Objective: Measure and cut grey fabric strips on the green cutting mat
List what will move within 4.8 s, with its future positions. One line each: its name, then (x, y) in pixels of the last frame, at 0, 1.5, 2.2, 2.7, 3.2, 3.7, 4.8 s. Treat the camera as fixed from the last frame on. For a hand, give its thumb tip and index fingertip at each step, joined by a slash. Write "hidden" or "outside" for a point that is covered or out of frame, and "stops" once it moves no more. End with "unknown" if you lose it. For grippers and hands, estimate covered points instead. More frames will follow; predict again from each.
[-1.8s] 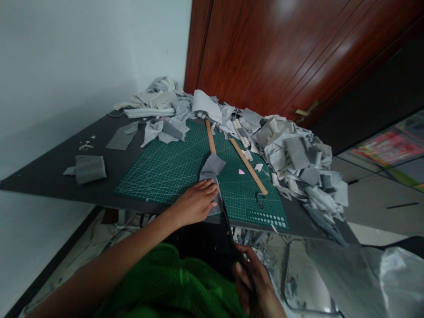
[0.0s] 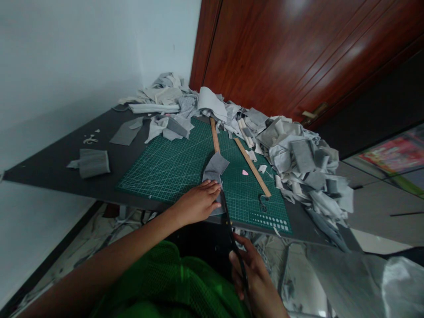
black scissors: (231, 230) (234, 234) (232, 234) (232, 234) (232, 232) (232, 231) (255, 238)
left hand: (220, 205)/(223, 191) (220, 205)/(222, 201) (220, 206)/(222, 200) (220, 205)/(222, 199) (218, 202)/(222, 197) (219, 202)/(224, 196) (219, 201)/(213, 203)
right hand: (232, 249)/(233, 235) (237, 252)/(232, 240) (234, 256)/(232, 240) (234, 256)/(233, 241) (234, 247)/(231, 237) (233, 247)/(232, 235) (258, 254)/(251, 245)

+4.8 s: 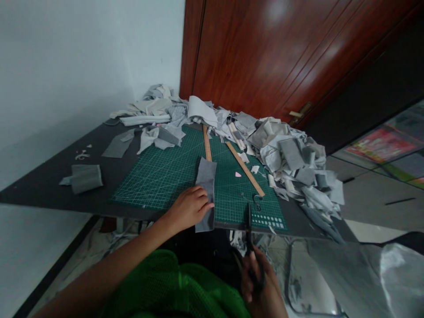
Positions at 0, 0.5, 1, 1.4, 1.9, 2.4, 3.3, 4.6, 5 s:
black scissors: (250, 238) (266, 233) (260, 178) (257, 152) (257, 157) (257, 161) stops
grey fabric strip: (207, 191) (209, 188) (208, 187) (211, 183) (219, 174) (210, 172) (217, 168) (219, 178) (219, 178)
wooden ruler: (246, 169) (246, 169) (246, 169) (246, 169) (246, 169) (246, 169) (246, 169) (223, 172) (224, 173)
left hand: (213, 205)/(208, 208) (208, 199)/(213, 193) (210, 204)/(213, 197) (203, 196)/(210, 195) (218, 180)/(213, 183) (204, 175)/(203, 163) (213, 167)/(209, 167) (217, 175)/(219, 173) (207, 170)/(209, 169)
right hand: (254, 254)/(248, 246) (269, 252)/(266, 240) unknown

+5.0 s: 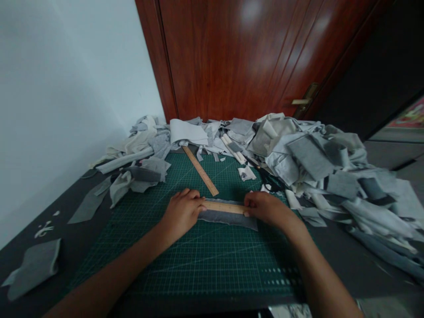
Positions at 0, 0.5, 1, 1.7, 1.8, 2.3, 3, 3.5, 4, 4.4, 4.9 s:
grey fabric strip: (219, 216) (228, 219) (219, 253) (197, 252) stops
wooden ruler: (224, 208) (223, 207) (208, 238) (204, 250) (203, 250) (204, 250) (200, 250) (206, 253) (206, 255) stops
wooden ruler: (200, 170) (200, 170) (200, 170) (201, 172) (205, 176) (207, 180) (183, 228) (200, 232) stops
left hand: (201, 207)/(205, 204) (221, 242)/(230, 217) (222, 310)/(219, 244) (225, 301)/(216, 254) (225, 303)/(216, 255) (226, 296)/(216, 253) (232, 309)/(214, 252) (233, 312)/(215, 253) (232, 312)/(215, 253) (232, 313)/(214, 254) (236, 314)/(214, 257)
right hand: (249, 214)/(247, 210) (248, 213)/(246, 209) (237, 234)/(236, 228) (216, 204)/(214, 198) (223, 200)/(225, 197) (234, 196)/(234, 197) (217, 244)/(212, 234) (236, 236)/(228, 240) (228, 240)/(216, 245) (227, 238)/(221, 243) (228, 238)/(226, 238)

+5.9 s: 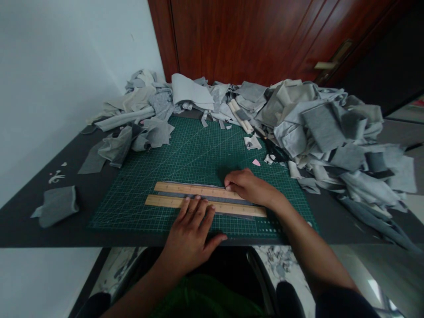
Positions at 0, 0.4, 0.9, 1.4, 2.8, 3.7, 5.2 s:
left hand: (224, 235)/(215, 209) (224, 233)/(215, 206) (226, 239)/(215, 208) (226, 236)/(216, 207) (227, 243)/(215, 210) (227, 244)/(217, 209) (226, 237)/(217, 207)

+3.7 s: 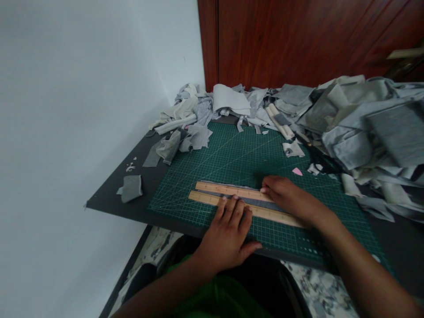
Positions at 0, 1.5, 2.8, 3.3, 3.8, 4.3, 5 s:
wooden ruler: (247, 208) (243, 206) (245, 208) (241, 206) (240, 205) (240, 205) (247, 210)
left hand: (261, 248)/(251, 211) (260, 241)/(252, 209) (266, 265)/(249, 212) (261, 258)/(250, 209) (261, 257)/(250, 209) (261, 256)/(250, 208) (263, 267)/(251, 212)
right hand: (262, 187)/(266, 196) (262, 187)/(265, 193) (261, 204)/(257, 199) (265, 201)/(260, 197) (266, 201)/(259, 197) (265, 201)/(260, 196) (261, 197)/(257, 199)

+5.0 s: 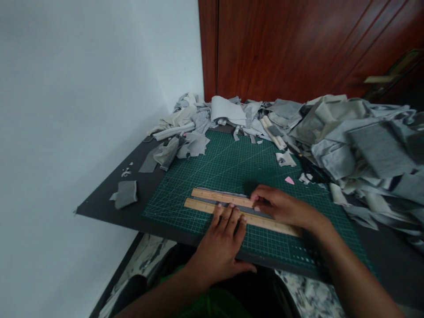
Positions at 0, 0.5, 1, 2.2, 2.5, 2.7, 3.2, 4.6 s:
left hand: (258, 277)/(247, 220) (258, 268)/(247, 220) (255, 249)/(246, 217) (254, 227)/(245, 200) (255, 231)/(246, 202) stops
right hand: (257, 205)/(253, 207) (251, 202)/(250, 206) (262, 208)/(262, 211) (254, 239)/(238, 230) (249, 234)/(237, 228) (247, 232)/(239, 232) (253, 205)/(255, 208) (256, 206)/(254, 208)

